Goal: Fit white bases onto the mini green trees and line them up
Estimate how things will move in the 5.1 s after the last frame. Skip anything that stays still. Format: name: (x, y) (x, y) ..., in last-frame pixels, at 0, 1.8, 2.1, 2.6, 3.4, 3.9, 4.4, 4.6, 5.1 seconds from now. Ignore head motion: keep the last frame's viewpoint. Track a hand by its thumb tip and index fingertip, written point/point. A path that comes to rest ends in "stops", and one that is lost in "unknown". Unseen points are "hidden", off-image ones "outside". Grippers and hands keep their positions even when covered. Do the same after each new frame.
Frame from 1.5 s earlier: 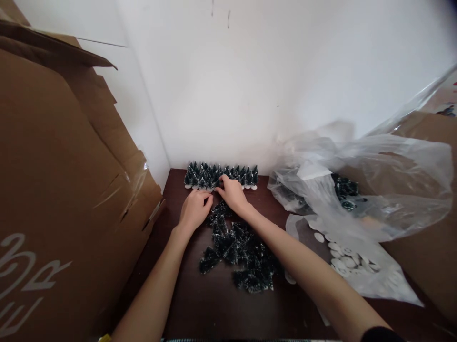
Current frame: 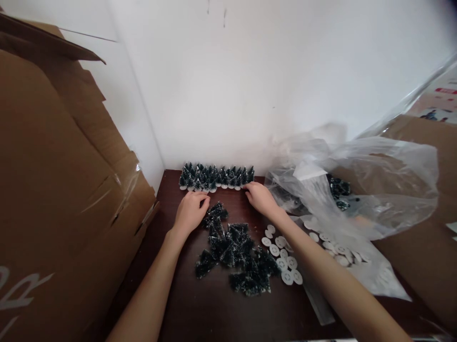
white round base: (268, 234) (268, 234) (268, 234) (267, 232) (261, 227) (261, 226) (256, 218) (254, 219) (253, 220)
left hand: (208, 198)/(211, 201) (208, 199)/(212, 201) (210, 198)/(214, 200) (222, 205)/(227, 204) (221, 211)/(226, 204) (226, 207)/(228, 199) (228, 206)/(231, 196) (228, 209)/(233, 199) (229, 210)/(232, 200)

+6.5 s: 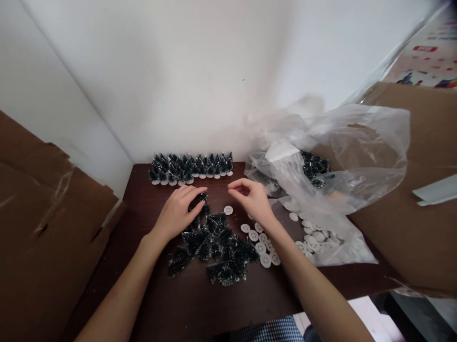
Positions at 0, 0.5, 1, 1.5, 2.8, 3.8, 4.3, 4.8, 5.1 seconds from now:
white round base: (228, 210) (228, 210) (228, 210) (228, 209) (229, 208) (229, 194) (230, 187) (218, 195) (217, 196)
left hand: (203, 199)/(208, 190) (203, 199)/(207, 190) (201, 198)/(205, 189) (202, 198)/(205, 189) (202, 199)/(206, 189) (198, 193)/(203, 182) (203, 196)/(208, 180) (208, 200)/(209, 188) (207, 200)/(210, 189)
right hand: (231, 190)/(229, 191) (232, 188)/(229, 188) (228, 216)/(224, 207) (230, 211)/(226, 207) (231, 211)/(224, 206) (226, 197)/(225, 192) (232, 179)/(224, 188) (216, 196)/(215, 191) (217, 195)/(214, 191)

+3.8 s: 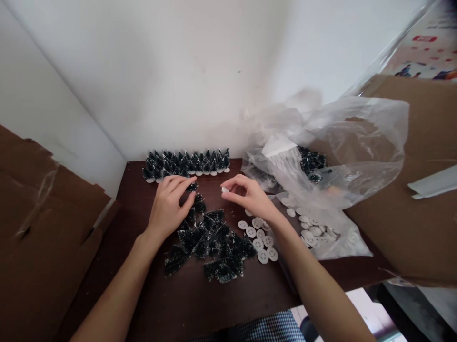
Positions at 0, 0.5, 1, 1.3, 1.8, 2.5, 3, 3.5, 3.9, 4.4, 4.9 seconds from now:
white round base: (225, 191) (226, 184) (214, 192) (213, 193) (214, 192) (213, 193) (213, 193) (215, 189) (215, 191) (216, 188) (210, 195)
mini green tree: (189, 191) (195, 193) (199, 196) (198, 196) (198, 195) (201, 196) (201, 195) (205, 189) (205, 191) (206, 184) (199, 195)
left hand: (193, 190)/(199, 179) (199, 194)/(204, 177) (204, 198)/(205, 185) (203, 198)/(206, 186) (203, 198)/(207, 187) (205, 199)/(211, 190) (205, 199)/(207, 180) (194, 186)/(194, 187) (195, 188)/(195, 191) (195, 187)/(191, 173) (211, 199)/(200, 171)
right hand: (222, 194)/(222, 189) (228, 175)/(220, 185) (213, 193)/(211, 188) (213, 193)/(210, 188) (214, 190)/(211, 187) (211, 194)/(210, 189) (212, 192)/(210, 188) (214, 189)/(213, 186) (213, 190)/(212, 188) (217, 186)/(214, 186) (210, 193)/(207, 194)

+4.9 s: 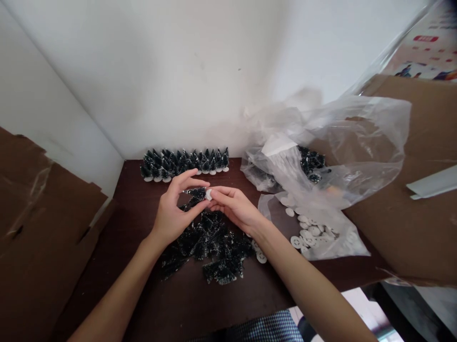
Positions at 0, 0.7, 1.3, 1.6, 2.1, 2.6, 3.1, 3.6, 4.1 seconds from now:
white round base: (208, 195) (213, 188) (204, 192) (201, 194) (203, 195) (202, 183) (200, 183) (194, 182) (191, 179)
mini green tree: (198, 194) (209, 176) (204, 181) (200, 183) (212, 195) (204, 178) (201, 178) (195, 176) (190, 172)
left hand: (209, 199)/(199, 170) (185, 182)/(174, 163) (192, 184)/(192, 183) (195, 189)/(194, 185) (190, 185)/(191, 176) (183, 189)/(185, 177) (184, 188)/(183, 172) (185, 187)/(190, 190) (185, 188)/(190, 190)
right hand: (209, 192)/(206, 193) (215, 192)/(216, 183) (204, 201)/(209, 188) (201, 202)/(205, 190) (201, 203)/(201, 193) (202, 187)/(205, 184) (201, 186)/(202, 179) (196, 182)/(195, 174) (195, 179)/(193, 173)

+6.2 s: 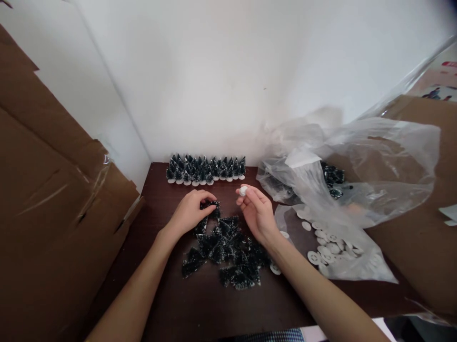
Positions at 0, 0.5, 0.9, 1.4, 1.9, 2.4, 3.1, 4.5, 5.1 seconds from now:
white round base: (243, 191) (259, 189) (261, 191) (244, 195) (241, 196) (240, 197) (238, 200) (233, 206) (229, 212)
mini green tree: (210, 204) (212, 205) (212, 202) (229, 201) (226, 198) (226, 198) (226, 201) (226, 197) (229, 202)
left hand: (213, 206)/(216, 202) (214, 207)/(218, 201) (214, 203)/(219, 197) (229, 205)/(232, 199) (227, 202)/(231, 195) (226, 201)/(230, 194) (227, 203)/(232, 197) (226, 201)/(220, 183) (229, 202)/(223, 186)
right hand: (246, 189)/(243, 187) (262, 187)/(260, 188) (263, 188)/(263, 190) (247, 192)/(245, 192) (242, 198)/(243, 192) (241, 198)/(241, 191) (240, 204)/(235, 197) (232, 210)/(235, 195) (228, 219)/(227, 190)

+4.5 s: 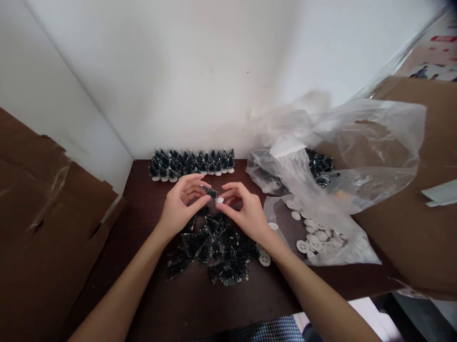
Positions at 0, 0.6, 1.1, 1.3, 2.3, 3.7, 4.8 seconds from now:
white round base: (219, 201) (214, 208) (223, 198) (226, 194) (205, 181) (201, 179) (201, 179)
mini green tree: (211, 193) (214, 197) (225, 189) (229, 185) (209, 174) (201, 172) (201, 172)
white round base: hidden hidden hidden hidden hidden (250, 213) (222, 191)
left hand: (211, 197)/(204, 178) (213, 198)/(207, 182) (190, 179)/(189, 174) (192, 184)/(193, 182) (201, 198)/(205, 193) (207, 203)/(210, 203) (203, 210)/(212, 205)
right hand: (218, 205)/(221, 189) (214, 215)/(212, 185) (223, 202)/(226, 177) (226, 197)/(232, 173) (211, 180)/(207, 169) (258, 224)/(251, 223) (222, 194)/(225, 188)

